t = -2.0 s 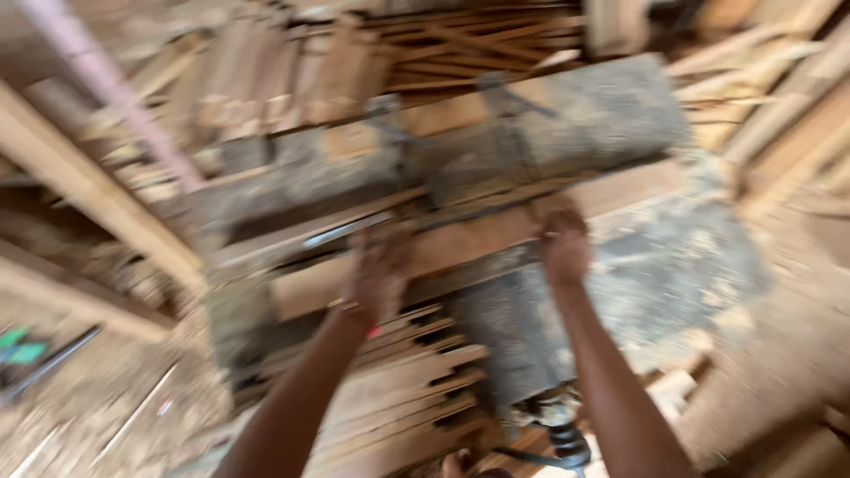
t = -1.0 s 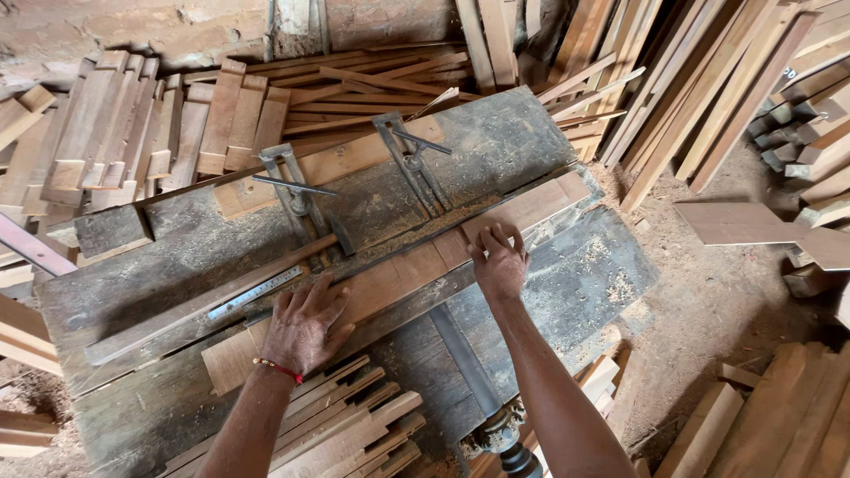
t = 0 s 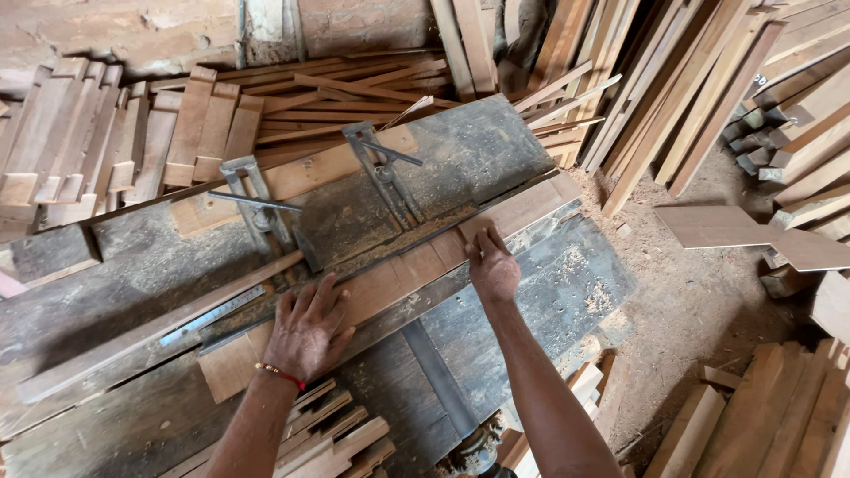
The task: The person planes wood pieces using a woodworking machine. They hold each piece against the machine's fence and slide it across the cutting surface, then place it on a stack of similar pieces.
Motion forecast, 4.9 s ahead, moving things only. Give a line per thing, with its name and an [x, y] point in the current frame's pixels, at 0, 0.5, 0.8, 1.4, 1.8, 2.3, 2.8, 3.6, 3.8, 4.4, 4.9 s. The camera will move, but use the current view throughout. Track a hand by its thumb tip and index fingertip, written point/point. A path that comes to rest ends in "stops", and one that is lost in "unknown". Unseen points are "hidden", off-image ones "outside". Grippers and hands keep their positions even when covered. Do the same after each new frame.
flat wooden slat with tenon ends: [507, 218] [517, 213] [519, 213] [525, 209] [564, 173] [223, 355] [134, 433] [110, 466] [110, 466] [98, 466] [115, 451]
flat wooden slat with tenon ends: [329, 316] [338, 305] [344, 303] [353, 297] [356, 293] [375, 291] [369, 293] [387, 298] [388, 306] [382, 298] [386, 298]
left hand: [348, 331]/[345, 294] [357, 323]/[354, 284] [362, 318]/[360, 279] [369, 314]/[363, 279] [374, 310]/[368, 277] [370, 306]/[364, 282] [379, 311]/[375, 280] [363, 286]/[372, 246] [203, 350]/[223, 323] outside/[139, 394] outside/[106, 408]
right hand: [470, 245]/[479, 234] [478, 238]/[489, 225] [480, 237]/[491, 226] [507, 188]/[560, 191] [555, 169]/[582, 156] [216, 393]/[172, 392] [224, 375]/[198, 359] [351, 328]/[369, 305] [312, 357]/[355, 314] [299, 354]/[356, 299] [302, 348]/[360, 290]

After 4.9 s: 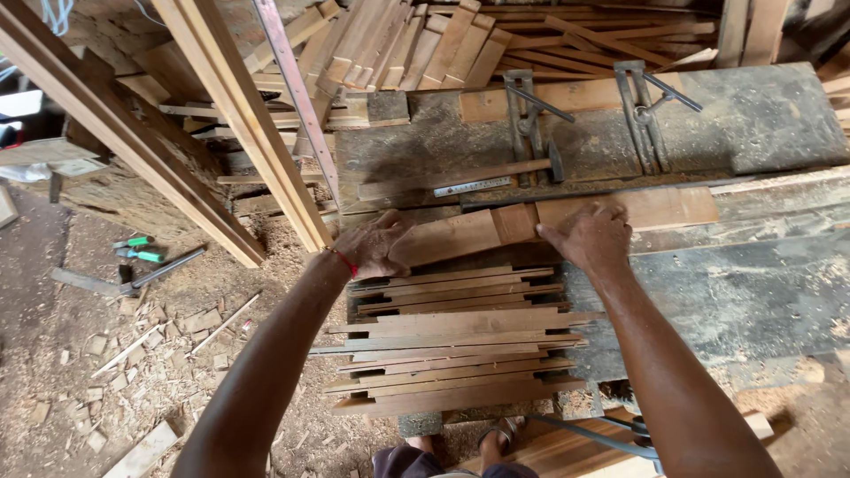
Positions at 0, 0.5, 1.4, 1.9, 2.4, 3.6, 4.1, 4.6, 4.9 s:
flat wooden slat with tenon ends: [428, 242] [430, 240] [432, 237] [430, 238] [428, 235] [443, 228] [462, 222] [482, 219] [495, 218]
flat wooden slat with tenon ends: [627, 212] [633, 211] [637, 212] [643, 210] [645, 211] [646, 209] [662, 207] [680, 202] [689, 200]
left hand: [407, 281]/[412, 221] [391, 244]/[395, 212] [393, 278]/[399, 217] [375, 275]/[374, 220] [378, 270]/[379, 219] [495, 245]/[490, 221] [515, 241]/[505, 227] [538, 238]/[533, 218] [550, 235]/[546, 214]
right hand: [540, 232]/[598, 203] [550, 228]/[608, 200] [563, 226]/[622, 198] [570, 225]/[629, 198] [572, 223]/[632, 196] [587, 219]/[646, 192] [605, 216]/[663, 187] [624, 214]/[684, 184] [635, 211]/[695, 179]

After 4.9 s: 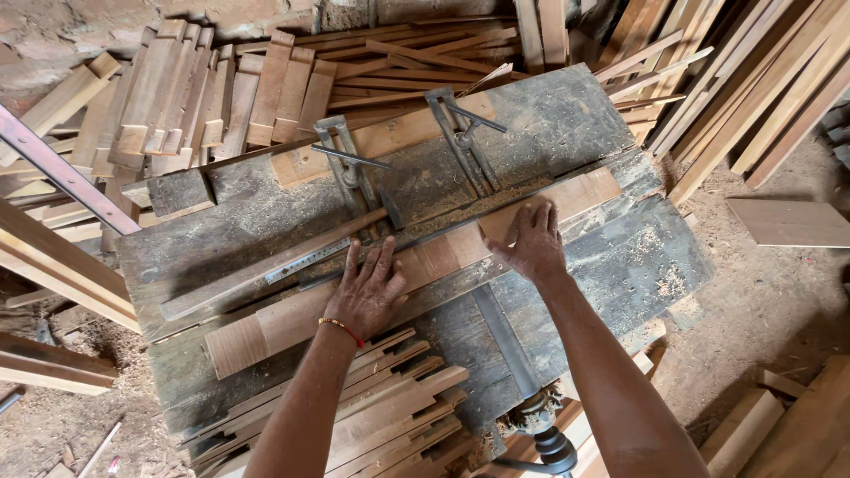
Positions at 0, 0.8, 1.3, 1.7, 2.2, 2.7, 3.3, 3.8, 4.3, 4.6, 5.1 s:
flat wooden slat with tenon ends: [332, 303] [360, 287] [363, 285] [380, 277] [389, 282] [380, 280] [379, 286] [365, 298] [354, 297] [361, 295] [381, 294]
flat wooden slat with tenon ends: [534, 215] [553, 208] [554, 207] [640, 178] [328, 254] [250, 280] [257, 284] [257, 284] [246, 285] [215, 302] [101, 408]
left hand: [403, 299]/[394, 275] [426, 281]/[420, 256] [436, 277]/[432, 251] [441, 276]/[438, 256] [443, 277]/[441, 254] [441, 269]/[443, 244] [425, 258]/[424, 229] [324, 232]/[327, 223] [258, 309]/[242, 260] [215, 344]/[192, 287] [125, 457]/[117, 379]
right hand: [485, 245]/[531, 201] [542, 208]/[559, 199] [567, 175]/[620, 185] [601, 150]/[640, 130] [300, 294]/[238, 270] [313, 267]/[295, 240] [426, 319]/[420, 295] [338, 343]/[380, 300] [288, 339]/[366, 274] [296, 335]/[375, 275] [318, 325]/[389, 270]

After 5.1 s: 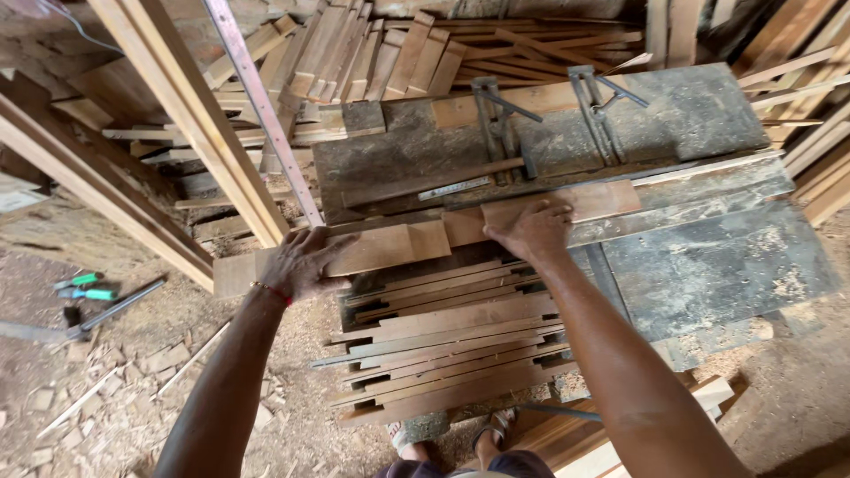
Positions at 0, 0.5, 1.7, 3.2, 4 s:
flat wooden slat with tenon ends: [542, 214] [556, 214] [571, 208] [621, 194] [641, 190]
flat wooden slat with tenon ends: [335, 256] [350, 253] [366, 247] [432, 234] [456, 234]
left hand: [352, 290]/[356, 234] [366, 286]/[375, 229] [428, 257]/[432, 221] [497, 239]/[499, 201] [527, 231]/[526, 197]
right hand: [488, 230]/[548, 197] [498, 232]/[556, 200] [518, 225]/[578, 196] [571, 212]/[625, 181] [594, 209]/[646, 178]

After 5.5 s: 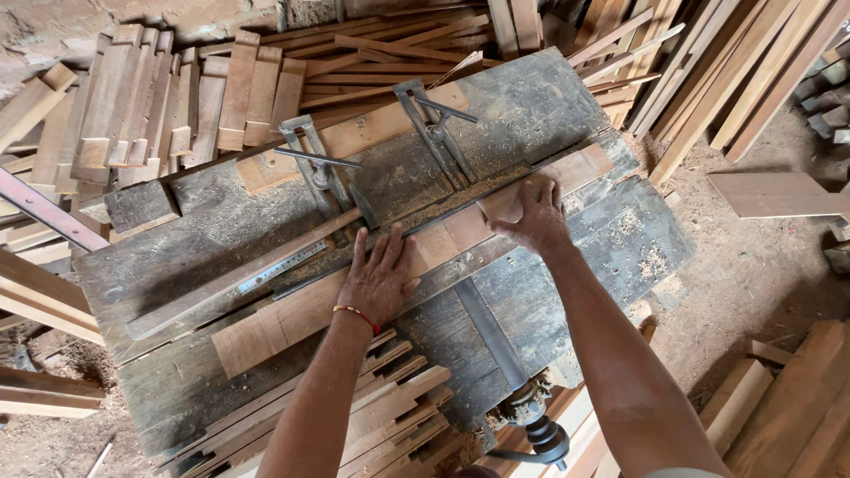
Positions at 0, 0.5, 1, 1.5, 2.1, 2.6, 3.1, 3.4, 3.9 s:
flat wooden slat with tenon ends: [529, 198] [536, 195] [545, 191] [554, 132] [264, 250] [261, 262] [261, 262] [261, 262] [293, 255]
flat wooden slat with tenon ends: [340, 297] [348, 292] [354, 284] [374, 278] [382, 269] [382, 272] [375, 281] [358, 301] [342, 323]
left hand: [418, 279]/[410, 238] [424, 275]/[418, 234] [430, 272]/[423, 230] [443, 269]/[437, 229] [444, 257]/[442, 225] [444, 252]/[443, 218] [420, 245]/[422, 224] [393, 250]/[401, 241] [274, 322]/[240, 254]
right hand: [489, 229]/[529, 179] [515, 213]/[534, 189] [548, 201]/[546, 207] [561, 190]/[565, 187] [271, 233]/[258, 230] [453, 255]/[451, 257] [390, 336]/[385, 313] [352, 346]/[374, 305] [287, 356]/[324, 343]

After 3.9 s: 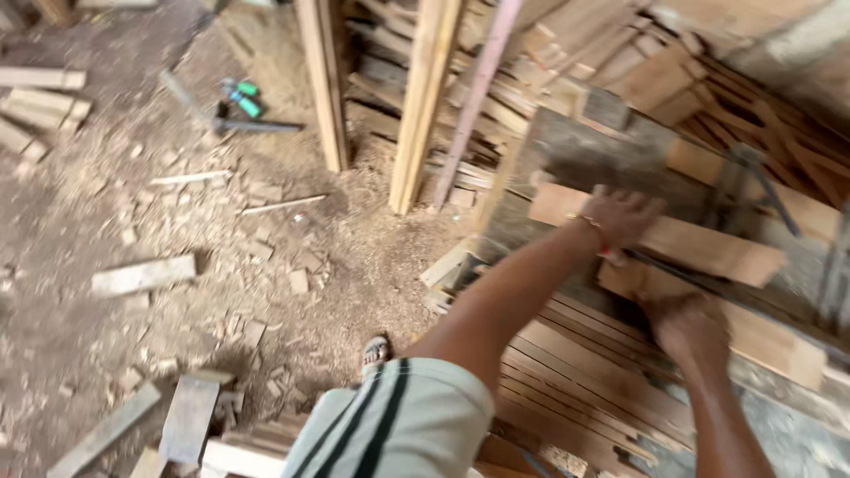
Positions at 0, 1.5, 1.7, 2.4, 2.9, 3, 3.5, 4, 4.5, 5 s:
flat wooden slat with tenon ends: [656, 235] outside outside hidden hidden hidden hidden hidden hidden hidden
flat wooden slat with tenon ends: [711, 319] hidden hidden [767, 321] [779, 326] [783, 327] [792, 331] [805, 335] [821, 358] [819, 354]
flat wooden slat with tenon ends: [584, 365] [584, 365] [584, 365] [584, 365] [584, 365] [584, 365] [620, 353] [606, 307] [575, 264] [591, 261]
left hand: [618, 265]/[654, 206] [32, 241]/[59, 248] [112, 221]/[127, 225] [581, 290]/[585, 281] [602, 308]/[585, 292] [617, 323]/[610, 305] [641, 369]/[625, 340] [622, 292]/[594, 283] [574, 279]/[579, 260] [582, 285]/[626, 256]

